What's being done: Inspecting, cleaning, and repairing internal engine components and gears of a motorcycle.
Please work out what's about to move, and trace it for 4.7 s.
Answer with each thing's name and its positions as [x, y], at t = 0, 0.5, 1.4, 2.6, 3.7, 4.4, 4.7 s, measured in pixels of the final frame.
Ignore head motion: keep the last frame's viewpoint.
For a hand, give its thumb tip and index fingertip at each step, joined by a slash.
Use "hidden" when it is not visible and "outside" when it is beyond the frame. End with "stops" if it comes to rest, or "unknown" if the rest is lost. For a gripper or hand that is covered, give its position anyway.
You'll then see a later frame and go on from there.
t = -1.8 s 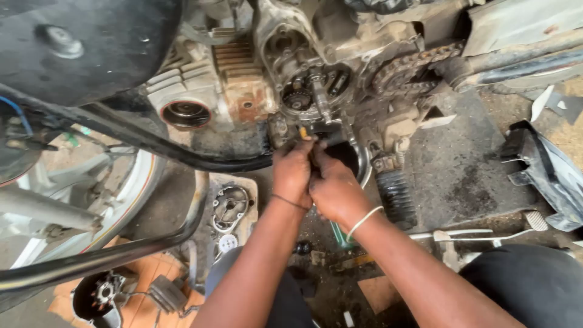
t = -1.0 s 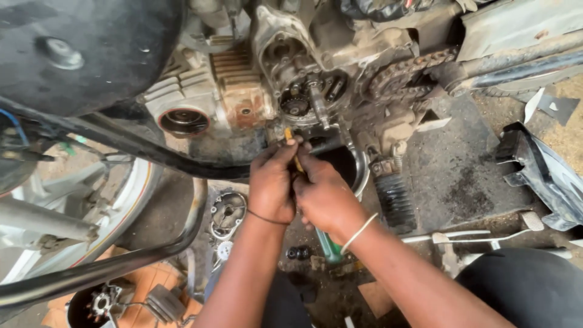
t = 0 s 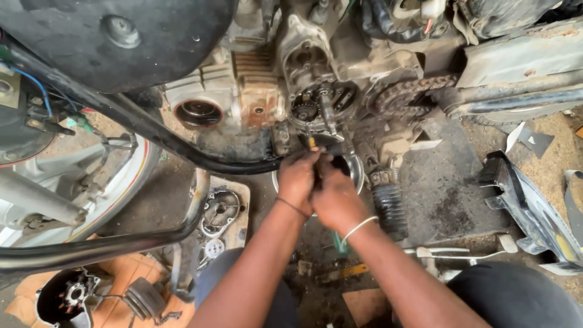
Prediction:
screwdriver with green handle and yellow shaft: [324, 185] [326, 184] [335, 183] [349, 184] [357, 185] [436, 150] [429, 153]
left hand: [317, 150]/[323, 150] [317, 149]/[328, 152] [326, 145]/[336, 148] [338, 146]/[346, 153] [307, 154]/[311, 160] [308, 149]/[308, 158] [301, 158]/[301, 158]
right hand: [313, 183]/[317, 162] [318, 183]/[328, 158] [326, 177]/[331, 161] [343, 175]/[337, 160] [342, 186]/[334, 175] [445, 171]/[422, 129] [434, 174]/[416, 134]

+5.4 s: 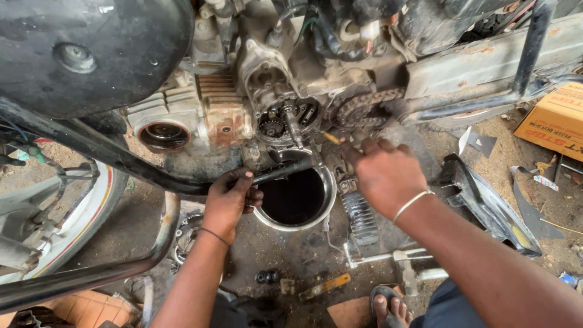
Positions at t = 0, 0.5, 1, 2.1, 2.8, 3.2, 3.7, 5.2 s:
screwdriver with green handle and yellow shaft: [359, 153] [355, 154] [353, 152] [351, 156] [358, 156] [361, 155] [357, 158] [357, 174]
left hand: [249, 174]/[251, 174] [247, 173]/[250, 173] [251, 178]/[251, 174] [346, 167]/[334, 147] [343, 163]/[338, 145] [343, 166]/[334, 145] [336, 166]/[328, 150] [336, 159]/[335, 150]
right hand: [372, 162]/[345, 140] [371, 169]/[348, 149] [378, 163]/[343, 142] [364, 168]/[346, 153] [368, 169]/[353, 154] [370, 165]/[354, 147] [363, 175]/[357, 163] [355, 176]/[352, 173]

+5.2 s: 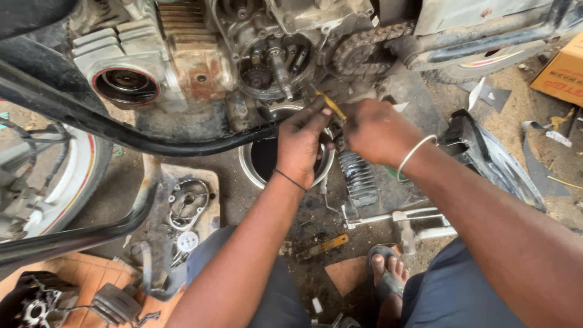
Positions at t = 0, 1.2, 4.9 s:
screwdriver with green handle and yellow shaft: [353, 128] [338, 131] [282, 65]
left hand: [328, 111]/[328, 101] [310, 111]/[315, 115] unknown
right hand: [350, 129]/[347, 127] [336, 134]/[338, 132] [291, 73]/[291, 59]

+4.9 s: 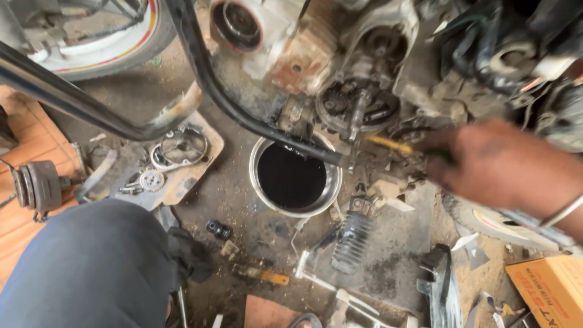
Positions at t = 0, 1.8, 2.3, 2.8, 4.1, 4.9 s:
screwdriver with green handle and yellow shaft: [412, 151] [409, 171] [415, 169] [418, 170] [421, 181] hidden
right hand: [421, 168]/[419, 149] [425, 208]/[417, 180] [440, 206]/[422, 179] [439, 207]/[422, 178] [431, 206]/[426, 186] unknown

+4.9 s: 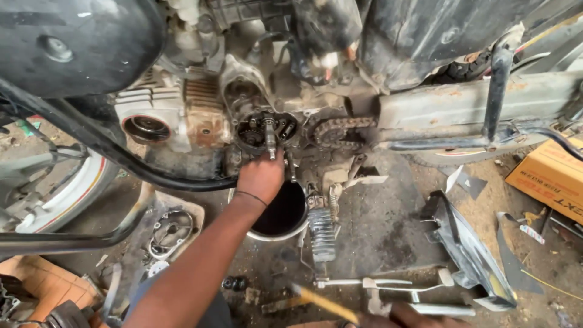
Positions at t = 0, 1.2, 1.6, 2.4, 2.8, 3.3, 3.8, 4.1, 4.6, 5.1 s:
screwdriver with green handle and yellow shaft: hidden [332, 299] [339, 238] [308, 180] [305, 183] [306, 183] [310, 186] [308, 187] [349, 190] [358, 190]
left hand: [273, 163]/[276, 150] [276, 167]/[268, 147] [275, 196]/[262, 183] [314, 169]/[314, 163] [307, 168]/[311, 167] [307, 168]/[310, 169] [310, 170]/[311, 170] [306, 170]/[308, 172] [296, 151]/[274, 153] [290, 144]/[280, 150]

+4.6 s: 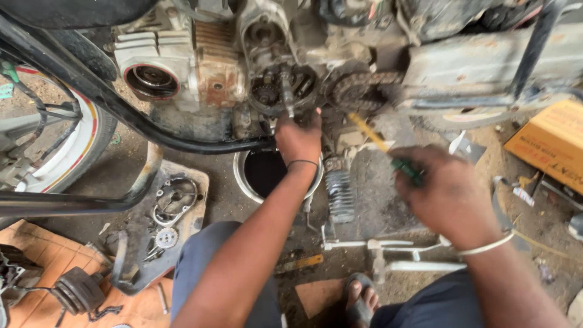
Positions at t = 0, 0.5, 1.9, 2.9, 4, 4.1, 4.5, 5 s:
screwdriver with green handle and yellow shaft: [384, 149] [395, 148] [323, 128] [315, 130] [332, 137] stops
left hand: [318, 110]/[292, 112] [310, 102]/[298, 109] [313, 118]/[318, 121] [310, 110]/[316, 117] [320, 114]/[324, 128] [318, 115]/[324, 129] [317, 117]/[321, 131] [319, 117]/[321, 133]
right hand: [398, 176]/[393, 153] [411, 181]/[406, 156] [336, 144]/[329, 128] [326, 149]/[318, 138] [338, 157]/[335, 142] [336, 156]/[335, 144] [340, 157]/[338, 147] [342, 158]/[335, 145]

